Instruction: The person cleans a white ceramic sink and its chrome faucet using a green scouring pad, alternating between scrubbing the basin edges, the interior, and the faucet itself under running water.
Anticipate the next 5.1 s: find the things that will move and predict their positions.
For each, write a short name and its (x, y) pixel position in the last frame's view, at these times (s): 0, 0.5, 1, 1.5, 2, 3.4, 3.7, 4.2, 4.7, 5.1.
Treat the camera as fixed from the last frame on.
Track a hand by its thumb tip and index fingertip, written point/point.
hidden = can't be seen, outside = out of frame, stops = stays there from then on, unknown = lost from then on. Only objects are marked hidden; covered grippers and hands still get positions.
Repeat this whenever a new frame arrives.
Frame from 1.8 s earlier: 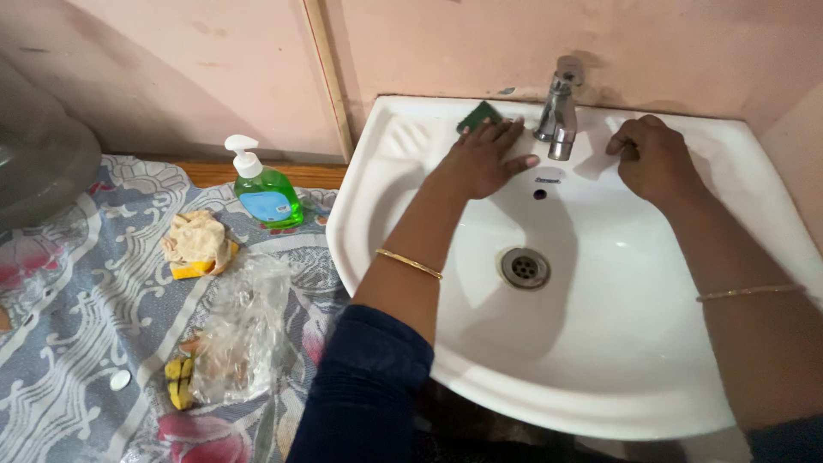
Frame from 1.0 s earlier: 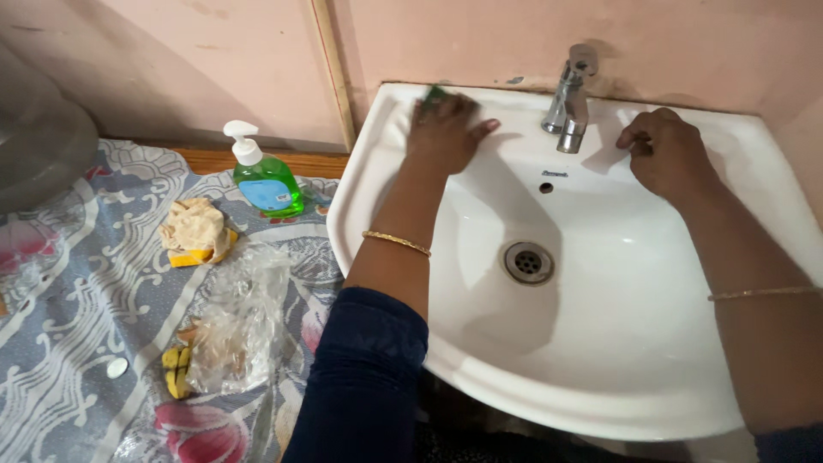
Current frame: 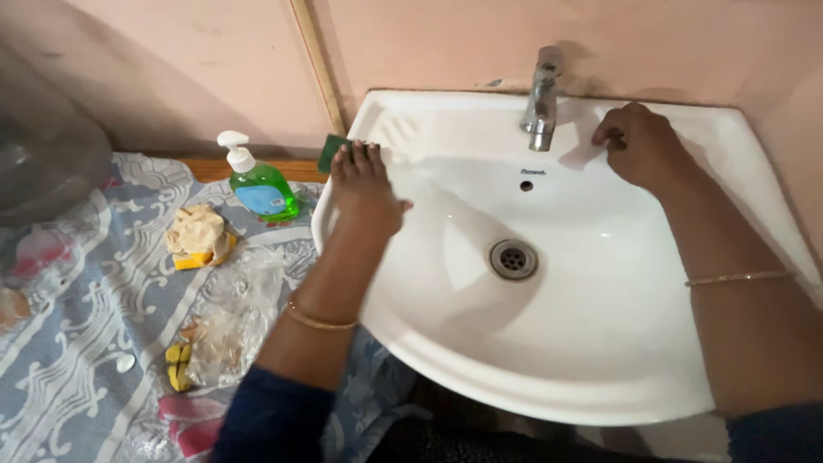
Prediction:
green scouring pad: (334, 153) (366, 111) (346, 137) (311, 243) (451, 404) (507, 240) stops
left hand: (409, 200)/(370, 141) (412, 154)/(376, 101) (382, 178)/(352, 132) (370, 288)/(318, 236) (452, 353)/(431, 365) (558, 160)/(538, 166) (555, 161)/(533, 161) (517, 155)/(509, 153) (540, 173)/(541, 180) (535, 165)/(533, 174)
right hand: (612, 145)/(600, 142) (615, 148)/(601, 142) (611, 141)/(600, 136) (591, 168)/(588, 143) (556, 190)/(562, 158) (538, 100)/(539, 65) (589, 74)/(583, 63) (545, 169)/(522, 162) (578, 109)/(547, 98) (520, 133)/(528, 96)

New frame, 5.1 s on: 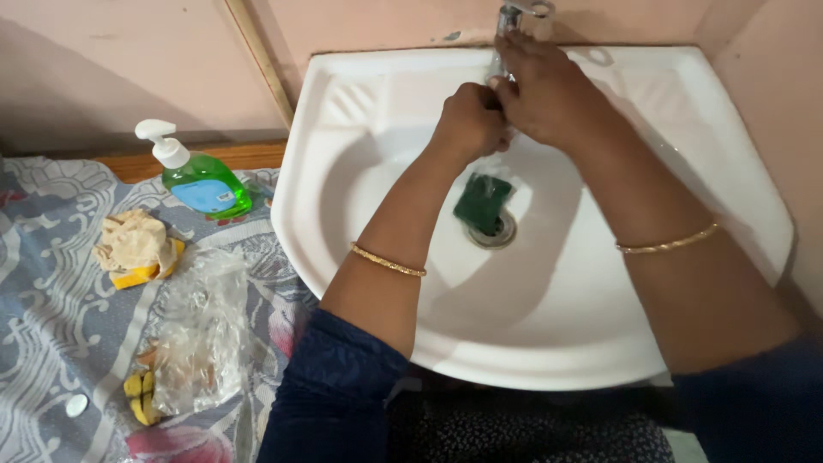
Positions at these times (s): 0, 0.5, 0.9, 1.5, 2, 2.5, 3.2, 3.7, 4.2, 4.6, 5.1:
left hand: (507, 116)/(506, 127) (504, 113)/(501, 126) (479, 108)/(481, 110) (474, 102)/(471, 102) (503, 112)/(505, 107) (489, 114)/(489, 99) (491, 110)/(490, 105) (501, 126)/(502, 81) (499, 122)/(483, 69) (484, 107)/(450, 61) (495, 120)/(490, 78)
right hand: (493, 79)/(498, 34) (501, 87)/(518, 76) (556, 48)/(555, 65) (478, 145)/(490, 155) (530, 23)/outside (517, 146)/(502, 148) (557, 95)/(539, 102) (552, 83)/(540, 81) (524, 107)/(545, 66) (519, 154)/(521, 174) (503, 137)/(505, 152)

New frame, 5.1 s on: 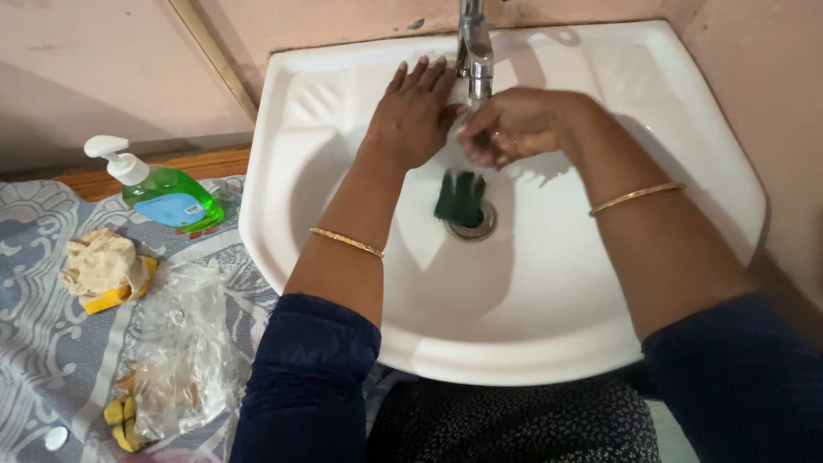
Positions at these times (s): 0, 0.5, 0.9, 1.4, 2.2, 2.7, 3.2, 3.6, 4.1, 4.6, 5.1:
left hand: (459, 108)/(452, 65) (464, 126)/(466, 100) (456, 125)/(484, 78) (455, 121)/(488, 70) (455, 120)/(467, 86) (449, 111)/(450, 76) (453, 114)/(460, 85) (458, 109)/(464, 78) (454, 111)/(456, 69) (455, 116)/(459, 69) (452, 116)/(453, 107)
right hand: (469, 125)/(473, 140) (519, 53)/(507, 32) (569, 57)/(621, 41) (524, 53)/(577, 32) (560, 60)/(606, 48) (456, 121)/(459, 138) (537, 49)/(568, 14) (587, 40)/(638, 19) (625, 159)/(689, 105) (548, 242)/(569, 258) (466, 124)/(465, 130)

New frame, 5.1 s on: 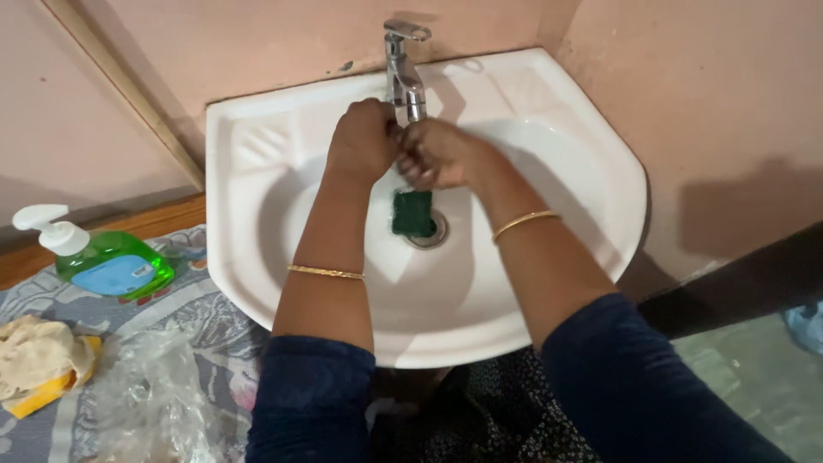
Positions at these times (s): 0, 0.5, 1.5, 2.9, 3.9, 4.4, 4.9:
left hand: (392, 137)/(391, 129) (424, 121)/(425, 137) (403, 136)/(397, 134) (501, 188)/(498, 204) (387, 177)/(381, 198) (474, 248)/(452, 264) (265, 263)/(249, 209)
right hand: (406, 142)/(407, 147) (605, 158)/(591, 178) (418, 134)/(398, 138) (455, 152)/(472, 171) (439, 144)/(445, 159) (445, 143)/(455, 158) (448, 142)/(462, 154)

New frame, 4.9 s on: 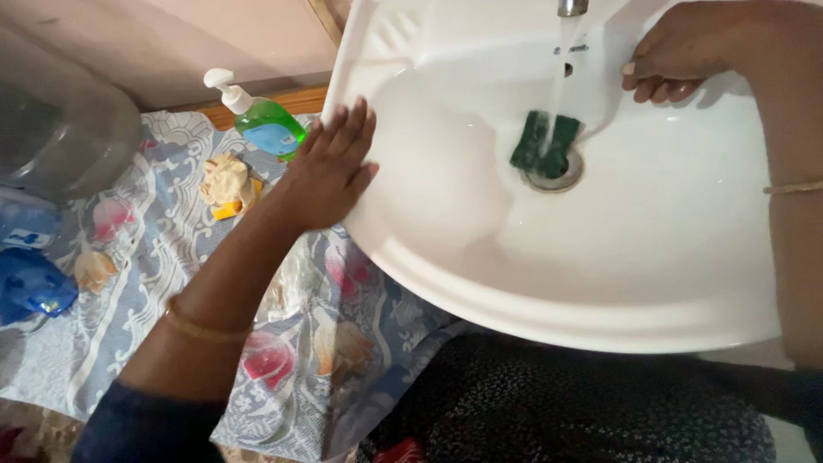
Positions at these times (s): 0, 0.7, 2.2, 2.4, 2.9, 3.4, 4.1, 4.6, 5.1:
green scouring pad: (545, 143) (545, 143) (545, 143) (536, 151) (578, 152) (554, 91) (609, 97) (538, 102) (532, 86)
left hand: (375, 165)/(372, 110) (406, 145)/(404, 82) (514, 85)/(494, 73) (565, 70)/(565, 64) (483, 134)/(467, 120) (514, 138)/(502, 125) (487, 107)/(483, 107) (506, 135)/(474, 150) (511, 134)/(482, 145)
right hand: (631, 64)/(648, 83) (497, 85)/(493, 60) (567, 117)/(540, 101) (558, 142)/(515, 123) (568, 158)/(568, 123) (577, 97)/(583, 75) (626, 101)/(627, 75) (540, 76)/(552, 84) (519, 93)/(573, 96)

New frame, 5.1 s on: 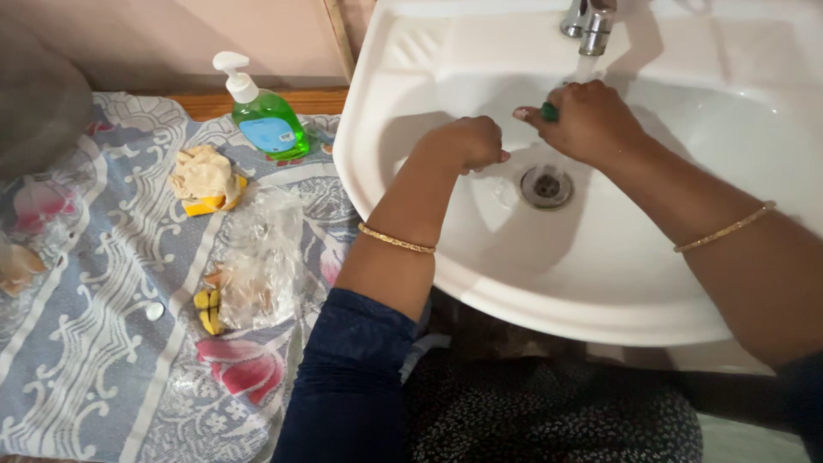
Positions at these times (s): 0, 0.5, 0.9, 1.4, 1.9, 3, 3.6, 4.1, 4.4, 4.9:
green scouring pad: (550, 112) (620, 84) (618, 76) (530, 105) (508, 54) (399, 42) (407, 72) (388, 45) (402, 2) (515, 10)
left hand: (509, 156)/(479, 163) (538, 132)/(529, 130) (582, 96)/(572, 96) (433, 99)/(407, 74) (447, 101)/(408, 69) (462, 93)/(429, 88) (446, 84)/(428, 83) (470, 90)/(428, 83) (480, 76)/(421, 88) (438, 100)/(436, 97)
right hand: (521, 119)/(567, 128) (588, 76)/(604, 96) (594, 78)/(619, 97) (533, 120)/(520, 100) (491, 65)/(524, 10) (428, 63)/(406, 43) (434, 69)/(430, 69) (410, 51)/(406, 40) (429, 39)/outside (477, 47)/(532, 11)

